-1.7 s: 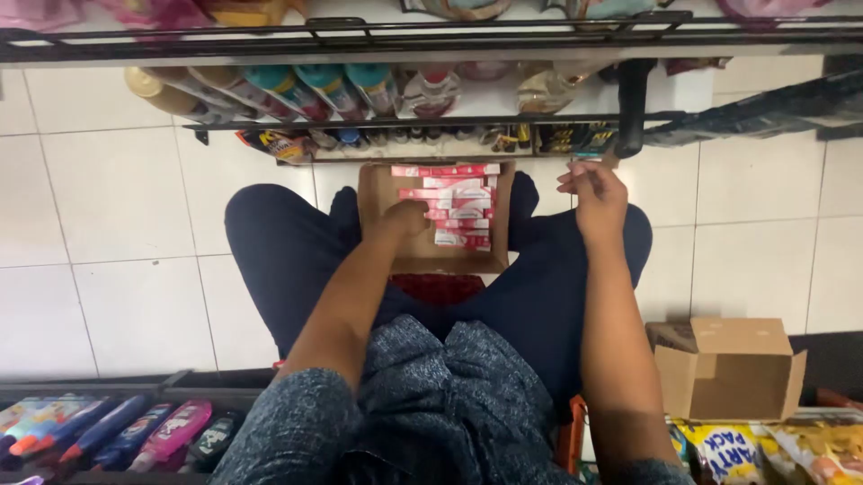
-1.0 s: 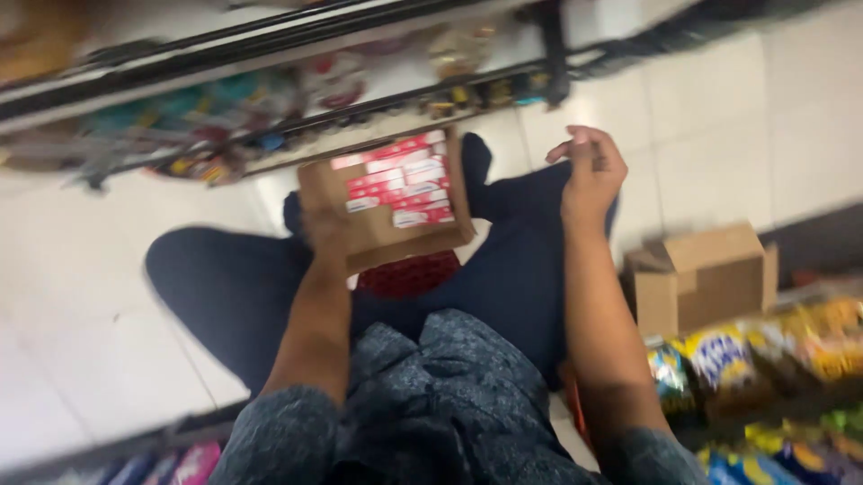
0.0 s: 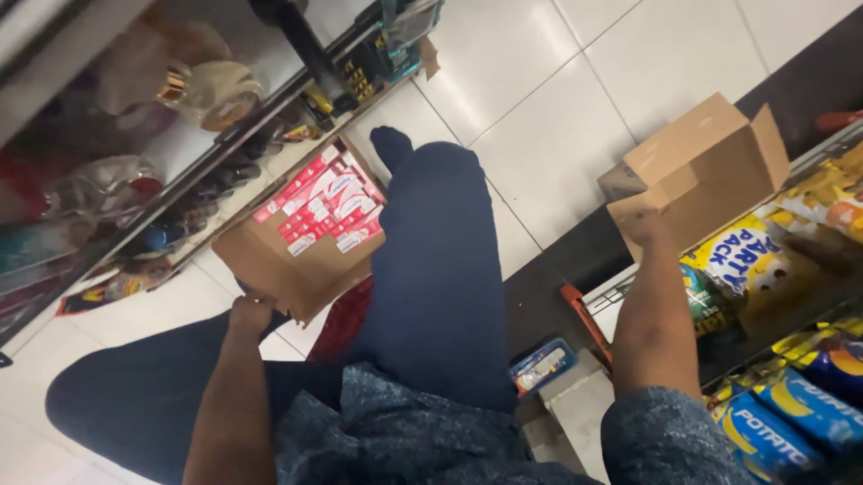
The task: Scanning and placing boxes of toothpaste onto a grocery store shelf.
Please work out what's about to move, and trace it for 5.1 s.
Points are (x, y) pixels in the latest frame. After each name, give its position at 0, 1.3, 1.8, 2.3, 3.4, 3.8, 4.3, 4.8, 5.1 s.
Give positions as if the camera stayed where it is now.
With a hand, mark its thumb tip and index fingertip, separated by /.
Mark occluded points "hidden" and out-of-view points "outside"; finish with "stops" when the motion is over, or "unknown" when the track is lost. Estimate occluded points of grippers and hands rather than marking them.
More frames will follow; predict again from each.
shallow cardboard tray of toothpaste boxes: (307, 232) (326, 227) (322, 215) (319, 219) (326, 219) (340, 213) (331, 208) (318, 207) (317, 202)
empty brown cardboard box with flaps: (699, 175) (505, 65) (490, 105) (469, 108) (448, 125) (463, 113) stops
left hand: (275, 298)/(269, 296) (318, 263)/(316, 256) (325, 245)/(320, 243) (328, 243)/(322, 242) (330, 244)/(323, 242) (328, 257)/(328, 255) (278, 251)/(280, 263) (268, 259)/(269, 256) (269, 254)/(267, 256)
right hand: (621, 219)/(636, 214) (525, 88)/(536, 88) (492, 85)/(511, 78) (458, 101)/(463, 101) (390, 175)/(405, 167) (399, 211)/(409, 190) (412, 212)/(414, 212) (392, 213)/(404, 200) (393, 215)/(395, 211)

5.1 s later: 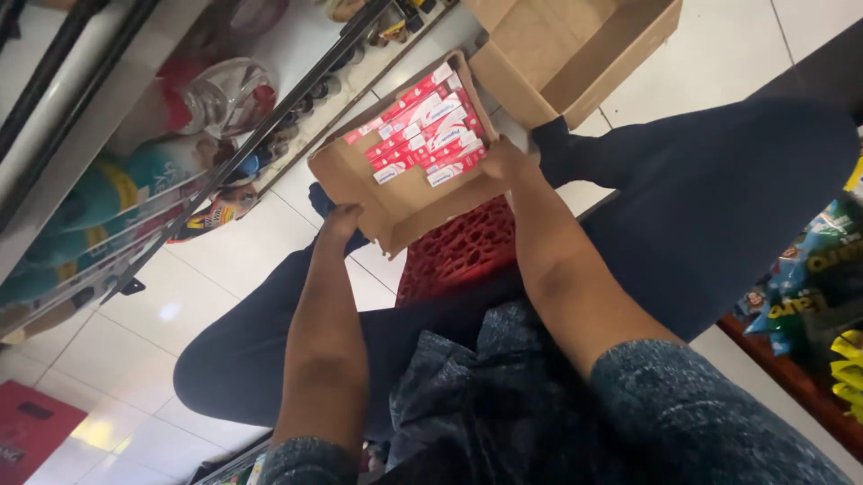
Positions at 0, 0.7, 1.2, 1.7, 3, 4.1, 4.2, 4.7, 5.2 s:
shallow cardboard tray of toothpaste boxes: (407, 152) (415, 124) (411, 121) (410, 152) (424, 251) (479, 202) (486, 200) (511, 170) (562, 92)
left hand: (362, 206)/(360, 207) (361, 185)/(362, 183) (355, 193)/(352, 191) (351, 217)/(343, 215) (342, 330)/(335, 309) (360, 258)/(356, 237) (362, 253)/(360, 232) (410, 246)/(402, 230) (461, 192)/(458, 180)
right hand: (485, 166)/(487, 162) (491, 130)/(495, 119) (477, 122)/(489, 99) (488, 129)/(489, 122) (556, 190)/(547, 189) (642, 161)/(644, 164) (641, 161)/(647, 162) (669, 114)/(673, 123) (726, 43)/(723, 43)

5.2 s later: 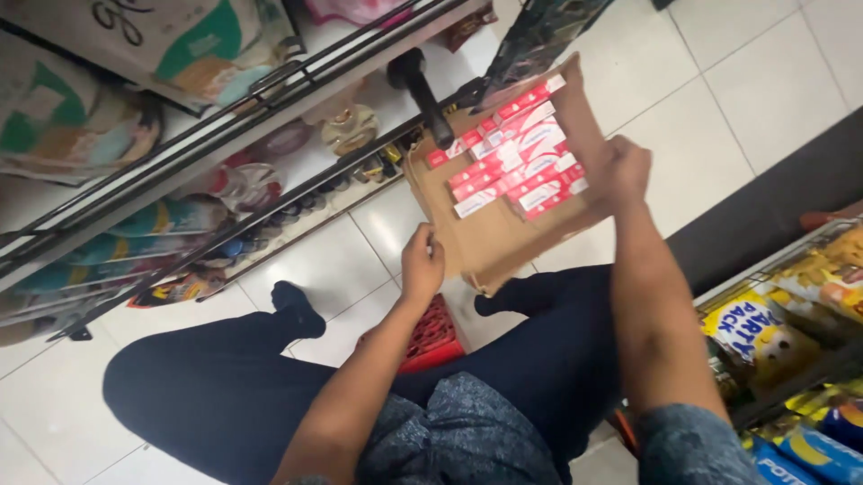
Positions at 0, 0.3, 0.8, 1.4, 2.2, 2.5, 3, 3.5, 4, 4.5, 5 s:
shallow cardboard tray of toothpaste boxes: (512, 172) (507, 176) (503, 182) (477, 210) (488, 219) (495, 212) (506, 179) (491, 194) (472, 233) (460, 243) (456, 260)
left hand: (436, 241)/(434, 230) (442, 238)/(436, 232) (441, 245)/(437, 232) (422, 272)/(427, 262) (432, 269)/(424, 268) (427, 269)/(426, 262) (448, 232)/(442, 225) (433, 255)/(430, 253) (426, 300)/(423, 300) (408, 298)/(403, 302) (381, 323)/(380, 323)
right hand: (608, 155)/(607, 156) (591, 153)/(603, 148) (578, 182)/(582, 156) (550, 196)/(554, 182) (557, 199)/(572, 189) (574, 187)/(579, 176) (574, 161)/(587, 147) (550, 180)/(574, 157) (533, 202)/(551, 183) (526, 215)/(542, 206) (519, 233)/(534, 218)

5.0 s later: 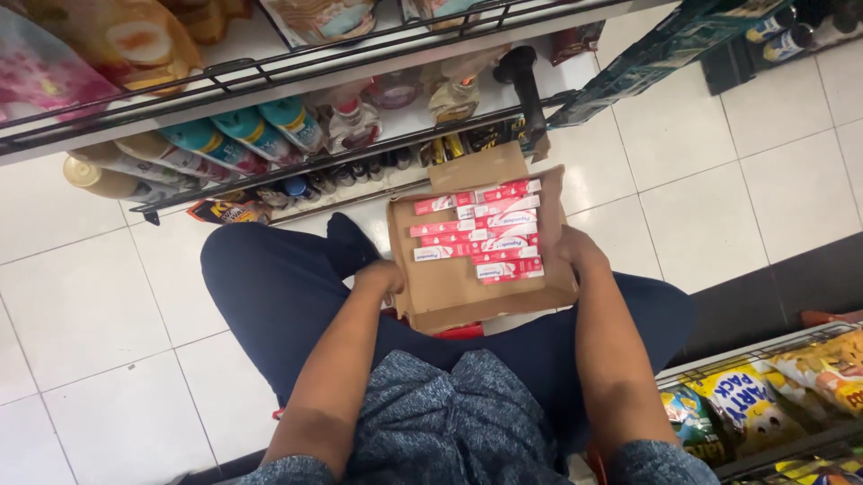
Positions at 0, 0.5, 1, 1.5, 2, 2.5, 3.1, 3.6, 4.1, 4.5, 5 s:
shallow cardboard tray of toothpaste boxes: (481, 249) (495, 236) (504, 235) (488, 248) (483, 252) (491, 252) (458, 262) (471, 261) (508, 260) (496, 255) (482, 255)
left hand: (397, 289)/(394, 290) (420, 278)/(413, 277) (432, 278)/(421, 278) (410, 282)/(406, 280) (410, 289)/(394, 285) (443, 198)/(440, 192) (402, 182)/(394, 177) (417, 172)/(416, 156) (456, 227)/(465, 210) (423, 276)/(378, 256) (420, 267)/(400, 262)
right hand: (545, 240)/(561, 230) (570, 226)/(577, 226) (579, 225)/(585, 221) (571, 235)/(574, 232) (553, 237)/(563, 230) (585, 234)/(603, 212) (597, 231)/(603, 208) (596, 237)/(600, 213) (595, 234)/(603, 213) (574, 243)/(578, 238) (556, 243)/(562, 237)

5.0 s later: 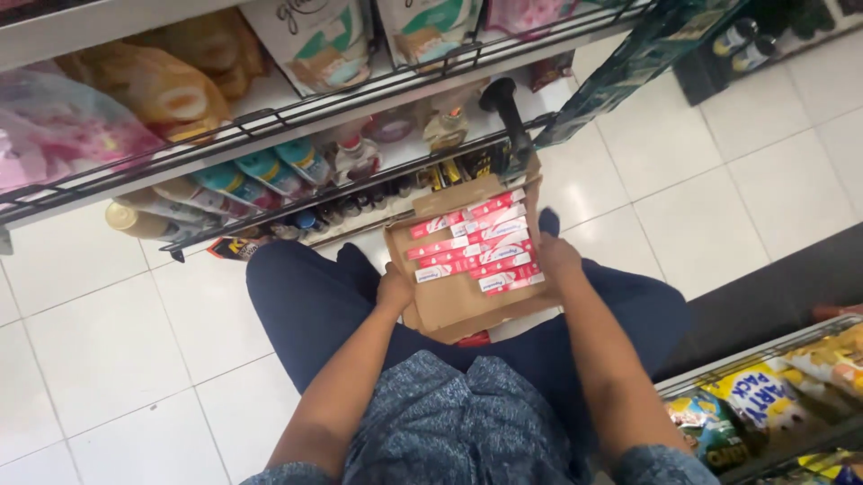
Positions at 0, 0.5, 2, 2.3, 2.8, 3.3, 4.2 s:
red and white Pepsodent toothpaste box: (446, 257) (446, 257) (446, 257) (446, 257) (451, 249) (450, 253) (426, 252)
left hand: (412, 273)/(393, 270) (413, 282)/(394, 276) (415, 280)/(394, 259) (429, 279)/(432, 253) (461, 266)/(464, 254) (452, 267)/(456, 261) (414, 247)/(420, 234)
right hand: (538, 246)/(544, 240) (538, 254)/(542, 256) (541, 236)/(560, 233) (537, 226)/(570, 212) (540, 234)/(543, 229) (517, 238)/(519, 235) (515, 248)/(521, 243)

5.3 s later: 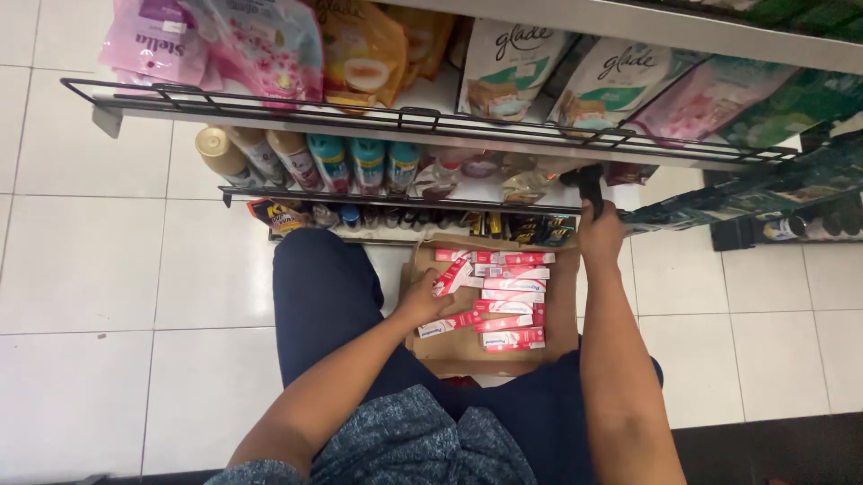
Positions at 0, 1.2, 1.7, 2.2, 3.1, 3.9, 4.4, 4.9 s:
red and white Pepsodent toothpaste box: (452, 278) (447, 267) (447, 263) (447, 265) (449, 263) (454, 270) (453, 258) (443, 249)
black handheld barcode scanner: (589, 189) (481, 314) (481, 316) (483, 315) (478, 326) (514, 309) (495, 340) (497, 318)
left hand: (453, 298)/(443, 281) (448, 270)/(451, 258) (446, 282)/(442, 255) (451, 283)/(440, 250) (441, 262)/(443, 248) (450, 295)/(451, 263) (444, 268)/(447, 250) (432, 273)/(428, 243)
right hand: (586, 201)/(599, 201) (496, 331)/(500, 309) (501, 337)/(503, 314) (502, 335)/(504, 315) (496, 352)/(495, 326) (509, 332)/(521, 316) (493, 351)/(498, 337) (503, 321)/(497, 321)

